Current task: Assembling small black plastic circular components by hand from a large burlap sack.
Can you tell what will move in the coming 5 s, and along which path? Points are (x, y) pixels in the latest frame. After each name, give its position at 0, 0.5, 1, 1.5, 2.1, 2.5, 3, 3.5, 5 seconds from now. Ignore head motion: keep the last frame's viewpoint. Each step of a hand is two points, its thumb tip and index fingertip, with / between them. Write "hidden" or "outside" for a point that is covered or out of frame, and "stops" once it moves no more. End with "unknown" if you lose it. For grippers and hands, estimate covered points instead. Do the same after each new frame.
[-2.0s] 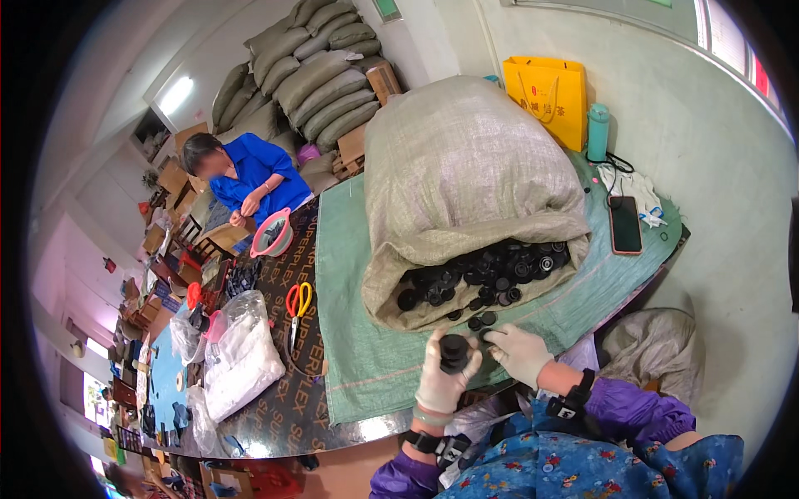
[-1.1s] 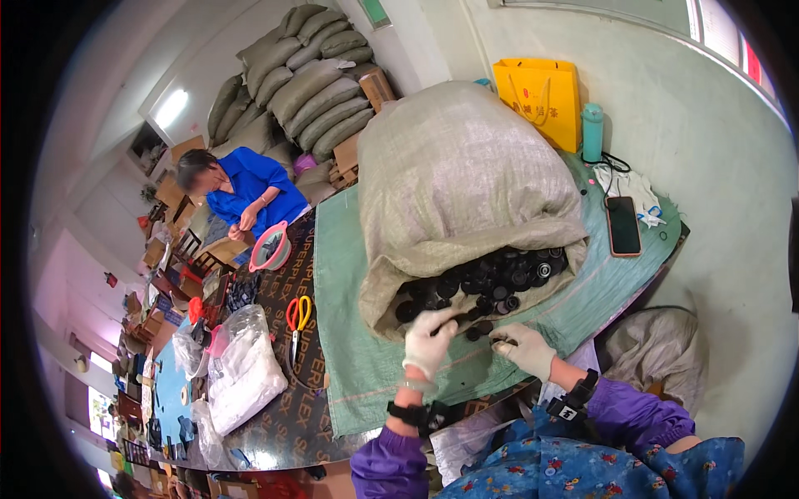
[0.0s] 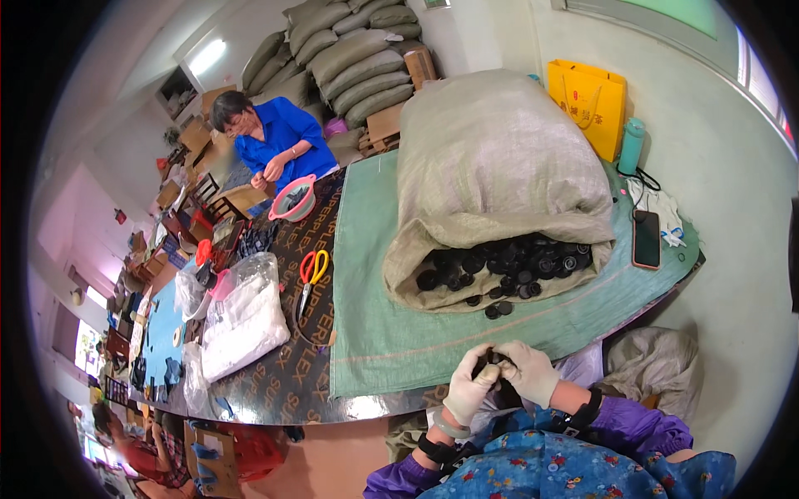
stack of black plastic discs: (487, 363) (484, 376) (404, 451) hidden hidden hidden hidden hidden hidden
small black round cap: (492, 312) (492, 312) (492, 312) (492, 312) (520, 334) hidden hidden hidden hidden
left hand: (495, 365)/(495, 349) (492, 374)/(488, 356) (402, 439)/(415, 431) (420, 444)/(425, 448) (433, 274)/(429, 269) (434, 242)/(426, 238) (436, 234)/(427, 218) (441, 247)/(430, 234) (466, 291)/(454, 276)
right hand: (498, 359)/(500, 349) (488, 368)/(492, 356) (516, 348)/(514, 355) (507, 333)/(501, 319) (522, 337)/(520, 331) (525, 348)/(522, 332) (525, 350)/(523, 334) (525, 349)/(524, 336) (523, 343)/(524, 332)

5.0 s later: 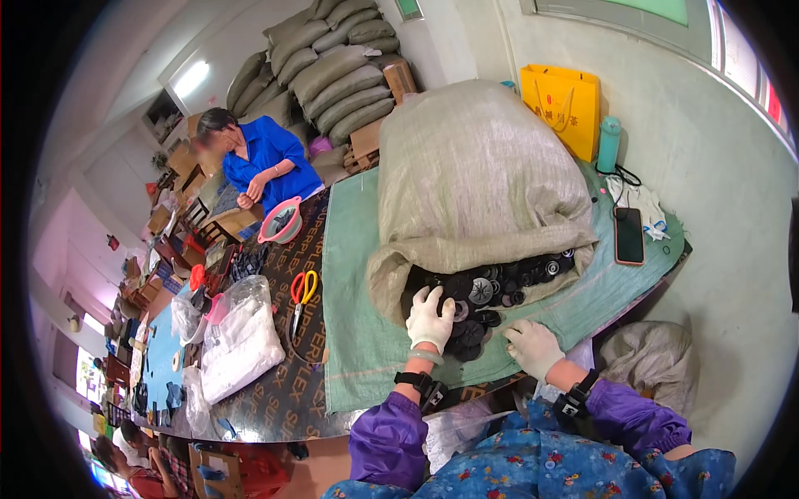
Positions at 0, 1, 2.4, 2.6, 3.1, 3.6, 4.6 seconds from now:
stack of black plastic discs: hidden (487, 357) (492, 375) (491, 374) (494, 371) (495, 376) (497, 380)
heap of black plastic discs: (464, 329) (445, 324) stops
left hand: (451, 303)/(439, 288) (486, 358)/(488, 347) (502, 381)/(493, 355) (496, 379)/(494, 358) (505, 381)/(487, 352) (512, 385)/(492, 351) (500, 385)/(503, 367)
right hand: (511, 350)/(511, 338) (511, 350)/(506, 337) (500, 376)/(497, 359) (497, 372)/(495, 359) (501, 370)/(497, 357) (506, 376)/(502, 361) (503, 388)/(497, 375)

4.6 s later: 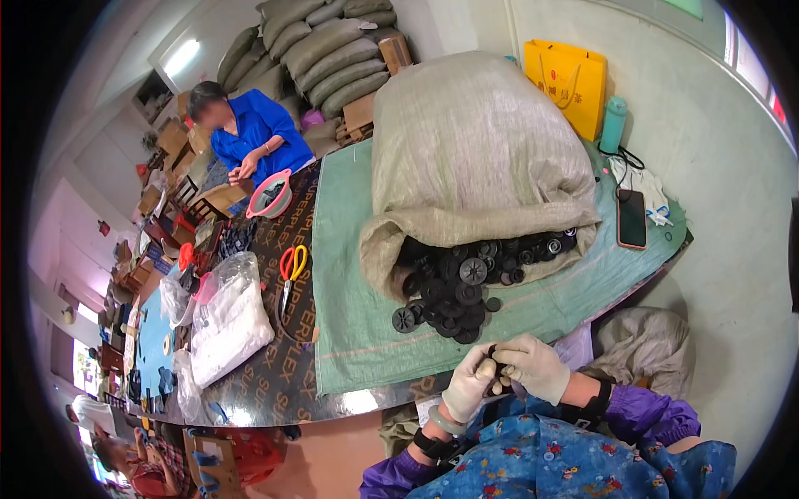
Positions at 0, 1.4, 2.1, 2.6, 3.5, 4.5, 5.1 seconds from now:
stack of black plastic discs: (496, 362) (489, 360) (443, 310) (481, 359) (472, 337) (482, 334) (489, 354)
left hand: (499, 367)/(502, 348) (509, 366)/(490, 342) (458, 318)/(454, 315) (486, 356)/(485, 340) (457, 327)/(471, 310) (481, 329)/(479, 329) (505, 358)/(488, 330)
right hand: (502, 370)/(496, 357) (499, 352)/(497, 351) (502, 330)/(501, 317) (490, 362)/(488, 344) (515, 318)/(516, 311) (520, 331)/(520, 316) (502, 352)/(496, 336)

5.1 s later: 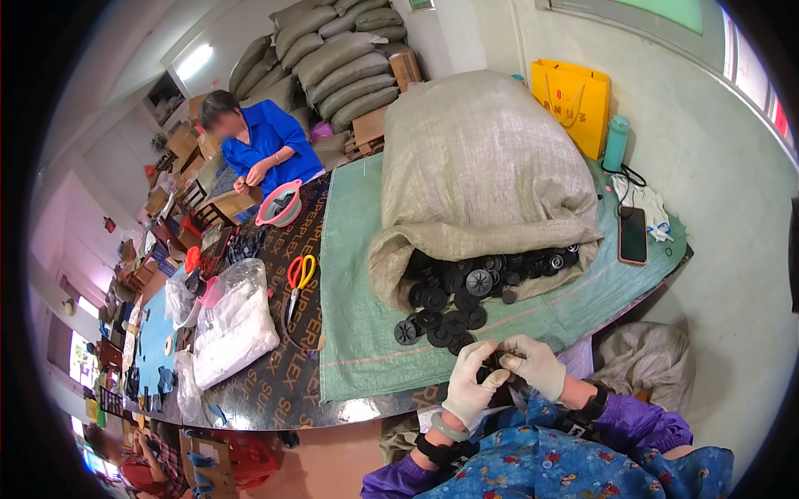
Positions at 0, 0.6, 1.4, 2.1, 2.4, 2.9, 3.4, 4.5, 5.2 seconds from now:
stack of black plastic discs: (492, 364) (488, 366) (494, 370) (467, 385) (396, 447) hidden hidden hidden hidden
stack of black plastic discs: hidden hidden hidden hidden hidden hidden (469, 311) (494, 363) (490, 372)
left hand: (507, 368)/(492, 341) (494, 366)/(496, 347) (507, 373)/(493, 348) (478, 390)/(461, 361) (396, 439)/(406, 426) (408, 450)/(408, 452) (485, 328)/(479, 317) (492, 364)/(493, 355) (503, 380)/(500, 357)
right hand: (504, 363)/(499, 348) (499, 371)/(493, 357) (502, 361)/(503, 360) (471, 368)/(473, 368) (509, 345)/(502, 346) (530, 316)/(526, 304) (511, 334)/(514, 324) (498, 372)/(495, 354) (502, 379)/(499, 362)

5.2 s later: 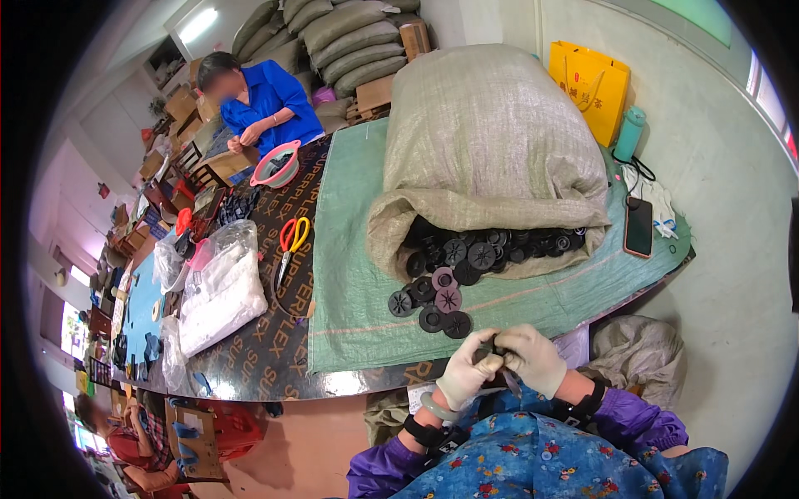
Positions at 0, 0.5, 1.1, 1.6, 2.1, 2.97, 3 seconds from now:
stack of black plastic discs: (488, 351) (491, 346) (469, 342) (461, 328) (475, 340) (482, 345) (485, 345)
left hand: (501, 361)/(498, 336) (504, 355)/(499, 332) (480, 340)/(477, 331) (475, 342)/(470, 320) (484, 339)/(480, 322) (498, 349)/(484, 324) (501, 350)/(481, 320)
right hand: (501, 359)/(497, 342) (504, 343)/(505, 333) (510, 304)/(510, 287) (510, 294)/(511, 285) (490, 342)/(484, 327) (497, 343)/(491, 331) (499, 340)/(493, 330)

